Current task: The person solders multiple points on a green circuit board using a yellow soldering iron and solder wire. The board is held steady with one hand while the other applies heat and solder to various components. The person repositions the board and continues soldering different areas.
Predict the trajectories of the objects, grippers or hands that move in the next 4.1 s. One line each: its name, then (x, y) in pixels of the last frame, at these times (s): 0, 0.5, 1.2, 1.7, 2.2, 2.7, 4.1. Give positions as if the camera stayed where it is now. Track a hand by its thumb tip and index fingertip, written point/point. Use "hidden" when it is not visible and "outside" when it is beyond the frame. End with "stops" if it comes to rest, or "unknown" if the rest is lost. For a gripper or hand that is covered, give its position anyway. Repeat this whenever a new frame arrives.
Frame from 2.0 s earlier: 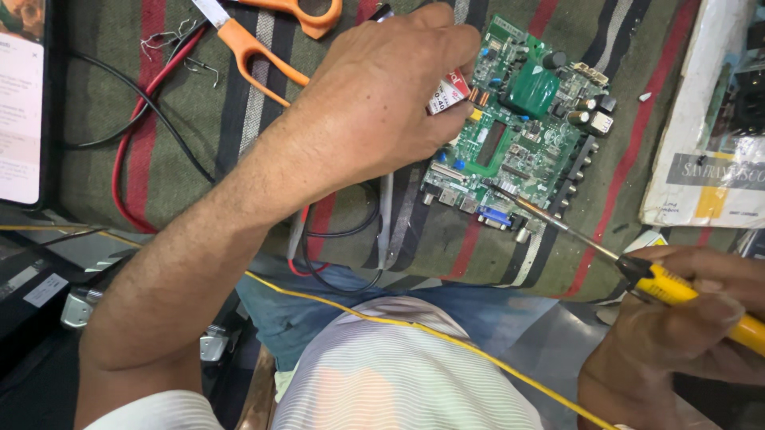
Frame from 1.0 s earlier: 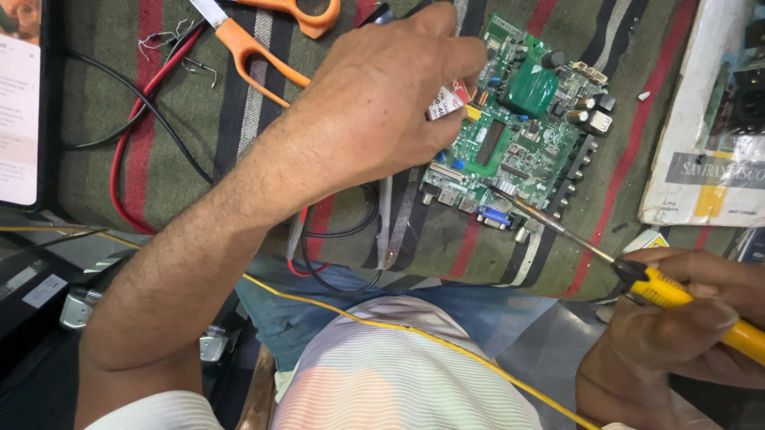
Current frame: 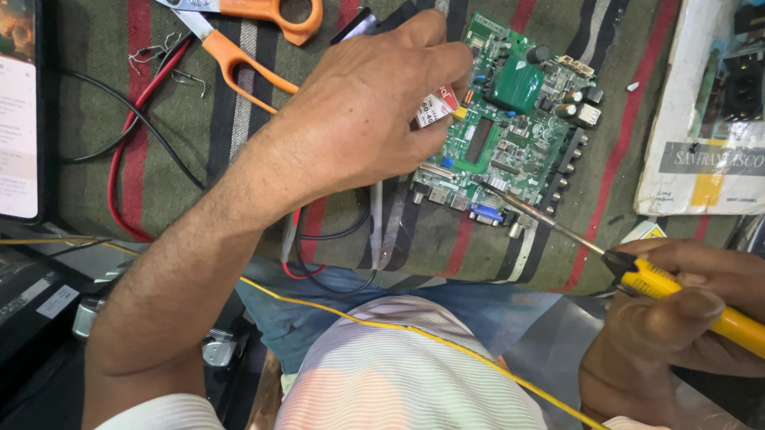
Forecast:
yellow soldering iron: (638, 274) (642, 273) (631, 277) (633, 274) (630, 275) (616, 279) (629, 277)
right hand: (678, 282)/(636, 278) (651, 289)/(636, 270) (665, 294)/(624, 283) (655, 289)/(615, 276) (661, 285)/(616, 276) (646, 307)/(617, 277) (640, 298)/(633, 273)

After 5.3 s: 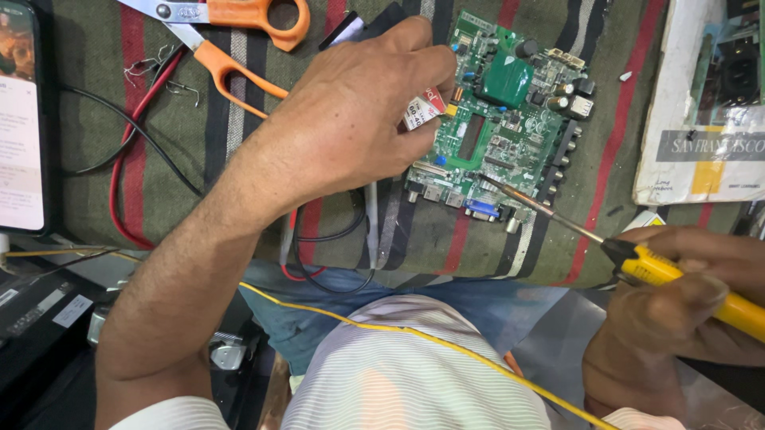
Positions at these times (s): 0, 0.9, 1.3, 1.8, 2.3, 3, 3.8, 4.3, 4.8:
green circuit board with ports: (498, 121) (499, 120) (498, 121) (497, 121) (494, 121) (460, 101) (466, 106) (476, 71) (482, 65)
yellow soldering iron: (638, 263) (650, 270) (634, 266) (629, 265) (699, 280) (556, 124) (560, 168) (601, 122) (607, 121)
solder wire tube with red and white label: (423, 107) (421, 107) (421, 106) (420, 106) (410, 96) (382, 36) (366, 31) (358, 26) (361, 14)
left hand: (425, 124)/(436, 87) (427, 122)/(436, 86) (430, 123)/(433, 87) (429, 121)/(436, 84) (428, 109)/(426, 75) (420, 49)/outside (424, 18)/outside (407, 7)/outside outside
right hand: (675, 247)/(694, 246) (718, 277)/(693, 254) (656, 291)/(636, 259) (611, 298)/(662, 264) (639, 276)/(680, 260) (481, 209)/(526, 146) (489, 221)/(536, 186) (527, 170)/(580, 141) (530, 167)/(581, 142)

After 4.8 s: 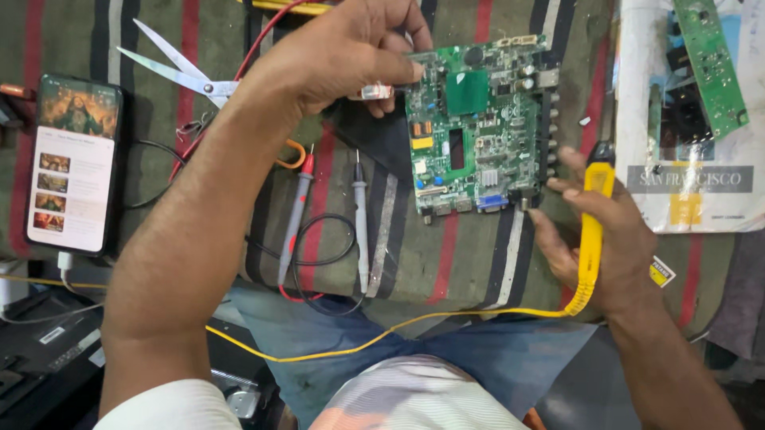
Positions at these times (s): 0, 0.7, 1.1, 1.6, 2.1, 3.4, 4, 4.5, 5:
green circuit board with ports: (480, 127) (497, 102) (500, 103) (504, 103) (498, 104) (410, 125) (450, 146) (476, 159) (481, 165)
yellow soldering iron: (600, 171) (620, 141) (628, 143) (632, 143) (629, 145) (557, 308) (698, 265) (652, 235) (663, 212)
solder wire tube with red and white label: (375, 92) (380, 59) (385, 58) (387, 58) (385, 58) (415, 22) hidden hidden hidden
left hand: (418, 76)/(422, 56) (426, 40)/(435, 22) (431, 38)/(440, 16) (437, 42)/(446, 21) (434, 39)/(444, 21) (482, 43)/(500, 35) (452, 47)/(439, 34) (437, 112)/(422, 84) (446, 128)/(430, 86)
right hand: (535, 214)/(576, 189) (538, 190)/(595, 163) (543, 188)/(603, 165) (549, 186)/(607, 165) (555, 185)/(609, 167) (534, 312)/(540, 300) (744, 315)/(697, 254) (708, 235)/(673, 241) (740, 188)/(697, 206)

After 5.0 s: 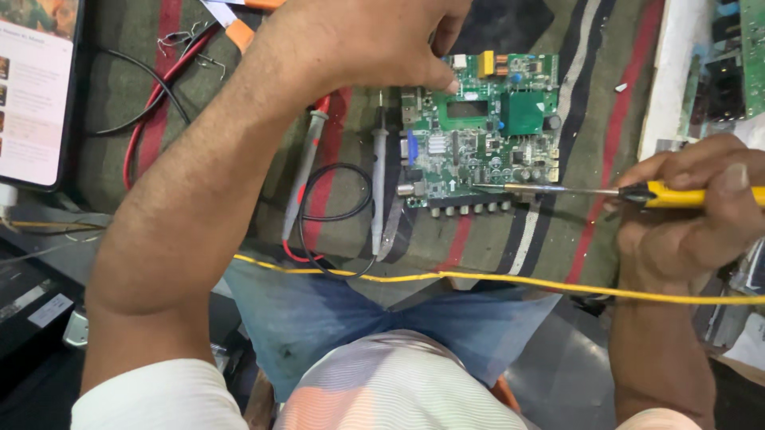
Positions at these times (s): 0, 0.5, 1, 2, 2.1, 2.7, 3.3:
yellow soldering iron: (655, 195) (652, 196) (646, 227) (592, 293) (588, 294) (592, 289) (595, 284)
left hand: (451, 89)/(438, 40) (447, 88)/(434, 42) (451, 91)/(437, 39) (432, 94)/(413, 46) stops
right hand: (736, 175)/(686, 191) (722, 185)/(681, 201) (700, 218)/(679, 215) (614, 278)/(610, 272) (621, 304)/(613, 284) (643, 307)/(632, 291) (647, 305)/(636, 284)

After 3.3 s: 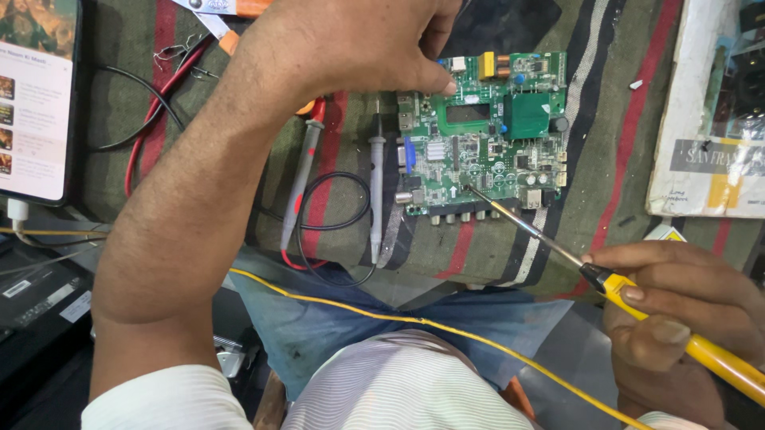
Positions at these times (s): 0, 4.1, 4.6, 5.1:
green circuit board with ports: (482, 135) hidden hidden (500, 122)
yellow soldering iron: (614, 287) (733, 321) (655, 267) (650, 262)
right hand: (670, 310)/(659, 287) (730, 329)/(741, 331) (668, 278)/(675, 278) (670, 267)/(663, 263)

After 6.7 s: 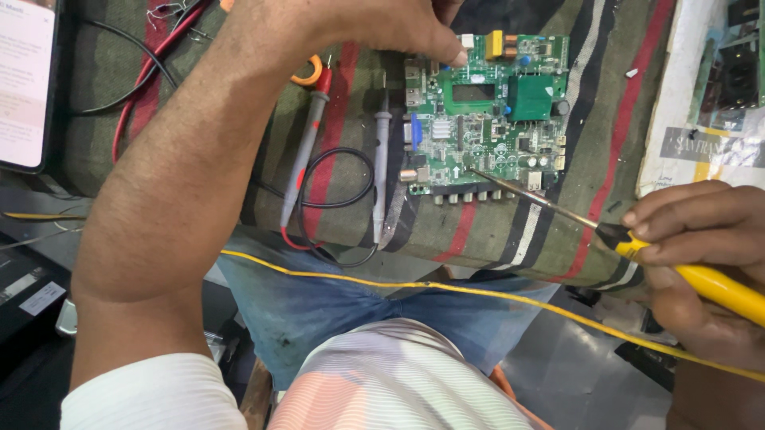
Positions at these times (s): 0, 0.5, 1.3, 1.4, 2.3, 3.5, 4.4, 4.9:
green circuit board with ports: (485, 116) (482, 117) (480, 118) (479, 119) hidden (423, 99) (442, 95) (480, 86)
yellow soldering iron: (629, 244) (629, 244) (630, 230) (630, 230) (711, 238) (625, 313) (657, 97) (698, 130)
right hand: (648, 256)/(660, 251) (644, 254)/(658, 252) (658, 228)/(672, 233) (660, 229)/(671, 227) (752, 263)/(724, 243) (662, 330)/(640, 312) (718, 81)/(668, 107) (743, 110)/(699, 124)

